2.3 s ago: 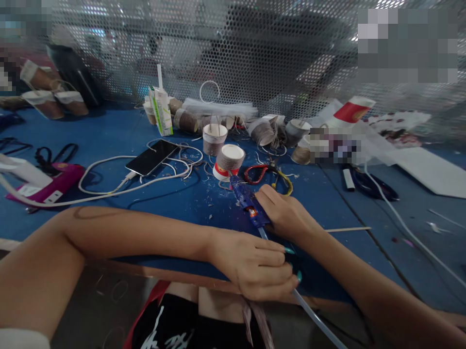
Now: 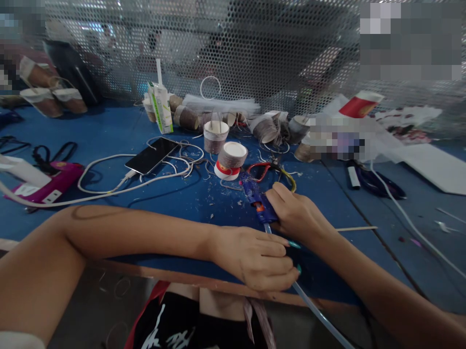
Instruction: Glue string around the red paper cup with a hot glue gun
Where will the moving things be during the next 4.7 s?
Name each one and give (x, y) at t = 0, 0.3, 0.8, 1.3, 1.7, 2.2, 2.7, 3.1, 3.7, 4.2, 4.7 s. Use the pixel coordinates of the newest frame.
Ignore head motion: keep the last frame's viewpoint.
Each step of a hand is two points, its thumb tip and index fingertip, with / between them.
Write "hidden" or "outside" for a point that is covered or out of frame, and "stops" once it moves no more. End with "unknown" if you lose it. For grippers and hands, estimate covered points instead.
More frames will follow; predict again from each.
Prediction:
red paper cup wrapped with string: (231, 161) (231, 161) (231, 161) (231, 161) (233, 160) (225, 152) (226, 154) (228, 157) (227, 156) (229, 160) (228, 162)
blue hot glue gun: (258, 201) (259, 200) (262, 191) (290, 170) (299, 178) stops
left hand: (290, 288)/(292, 274) (289, 282)/(289, 272) (280, 261)/(288, 260) (219, 179)/(218, 143) (230, 180)/(226, 138) (234, 167)/(222, 138) (238, 169)/(223, 142) (230, 168)/(230, 154) (230, 168)/(233, 156) (230, 174)/(234, 158) (235, 180)/(237, 161)
right hand: (273, 207)/(266, 204) (272, 206)/(266, 203) (274, 200)/(269, 194) (272, 178)/(285, 162) (298, 152)/(310, 147) (280, 174)/(282, 174) (237, 182)/(252, 170) (280, 170)/(275, 157) (286, 182)/(283, 164) (274, 179)/(274, 173) (251, 187)/(252, 182)

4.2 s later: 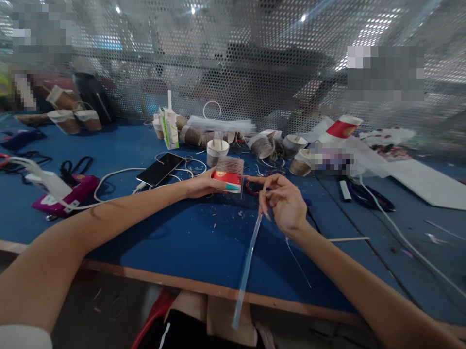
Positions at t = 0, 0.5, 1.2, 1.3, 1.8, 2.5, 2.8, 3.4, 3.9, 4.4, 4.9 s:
blue hot glue gun: (280, 192) (280, 192) (280, 192) (280, 192) (280, 192) (280, 192) (280, 192) (280, 192) (279, 184) (306, 165) (273, 186)
right hand: (268, 192)/(268, 187) (249, 199)/(250, 194) (257, 196)/(257, 198) (253, 198)/(254, 198) (277, 185)/(279, 187) (268, 194)/(269, 196) (256, 203)/(255, 207) (281, 179)/(285, 174) (280, 192)/(285, 185) (284, 171)/(291, 178) (256, 192)/(258, 199)

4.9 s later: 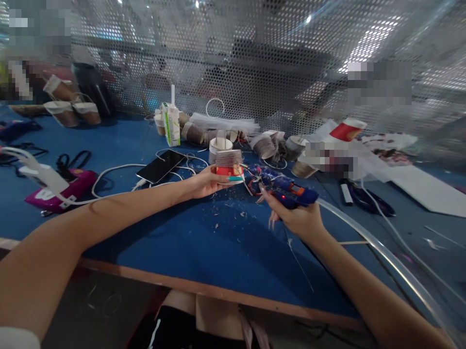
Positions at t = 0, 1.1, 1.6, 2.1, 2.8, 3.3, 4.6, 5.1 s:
red paper cup wrapped with string: (229, 167) (231, 168) (230, 166) (230, 166) (230, 166) (234, 170) (239, 173) (232, 171)
blue hot glue gun: (284, 188) hidden (282, 191) (285, 188) (274, 184) stops
left hand: (232, 180)/(232, 166) (232, 183)/(234, 168) (232, 182)/(233, 167) (231, 183)/(234, 167) (231, 177)/(229, 167) (235, 184)/(234, 170) (232, 186)/(237, 173) (232, 190)/(241, 173)

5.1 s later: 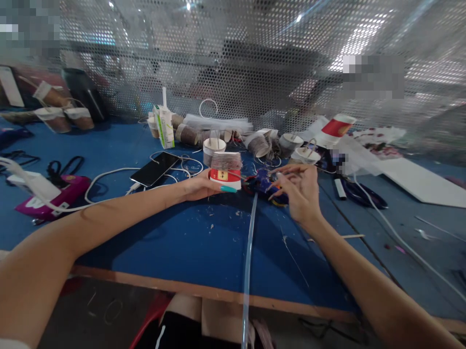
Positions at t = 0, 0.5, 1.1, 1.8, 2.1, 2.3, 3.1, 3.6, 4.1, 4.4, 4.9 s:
blue hot glue gun: (269, 185) (264, 186) (263, 185) (280, 185) (278, 194) (275, 195) (277, 193) (267, 183) (268, 189) stops
left hand: (226, 190)/(235, 173) (226, 184)/(233, 170) (230, 185)/(233, 166) (230, 185)/(234, 171) (230, 185)/(233, 171) (229, 186)/(233, 171) (228, 185)/(232, 169) (229, 179)/(230, 167) (227, 184)/(235, 173) (226, 190)/(237, 176) (225, 186)/(236, 174)
right hand: (278, 174)/(286, 173) (266, 195)/(272, 178) (265, 194)/(270, 179) (264, 187)/(274, 194) (257, 197)/(260, 200) (252, 198)/(257, 198) (255, 193)/(260, 198) (265, 191)/(277, 169) (257, 196)/(258, 194) (281, 172)/(275, 186) (271, 183)/(271, 190)

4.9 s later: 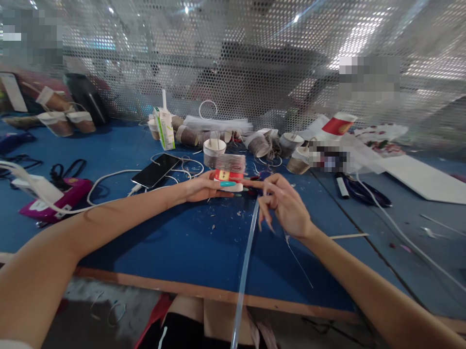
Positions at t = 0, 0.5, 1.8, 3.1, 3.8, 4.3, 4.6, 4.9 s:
red paper cup wrapped with string: (230, 173) (237, 176) (223, 164) (224, 167) stops
blue hot glue gun: (267, 188) (267, 188) (266, 183) (322, 162) (278, 193) stops
right hand: (271, 182)/(272, 189) (283, 171)/(284, 176) (270, 189)/(275, 177) (305, 153)/(301, 171) (253, 194)/(264, 200) (256, 195)/(264, 204) (258, 197)/(267, 207) (263, 198)/(276, 206)

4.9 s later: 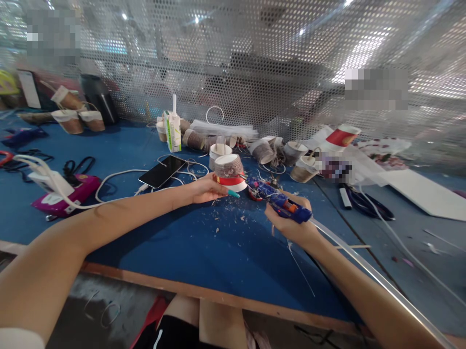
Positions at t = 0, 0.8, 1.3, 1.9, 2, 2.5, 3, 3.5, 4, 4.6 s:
red paper cup wrapped with string: (230, 174) (231, 172) (233, 173) (241, 177) (238, 176) (237, 174) (237, 175) (239, 176) (238, 177) (245, 190)
blue hot glue gun: (284, 203) (280, 190) (271, 195) (271, 195) (271, 195) (271, 195) (271, 195) (271, 195) (271, 195) hidden
left hand: (230, 194)/(233, 178) (231, 191)/(232, 178) (233, 190)/(235, 176) (234, 194)/(237, 180) (234, 192)/(236, 179) (233, 190)/(237, 179) (233, 191)/(239, 180) (233, 193)/(241, 181) (234, 193)/(240, 180) (248, 211)/(241, 190)
right hand: (267, 204)/(280, 213) (268, 193)/(282, 197) (274, 201)/(274, 184) (283, 192)/(274, 193) (285, 190)/(279, 191) (278, 201)/(269, 201) (296, 180)/(286, 189) (295, 181)/(282, 191) (291, 180)/(281, 192) (256, 191)/(267, 200)

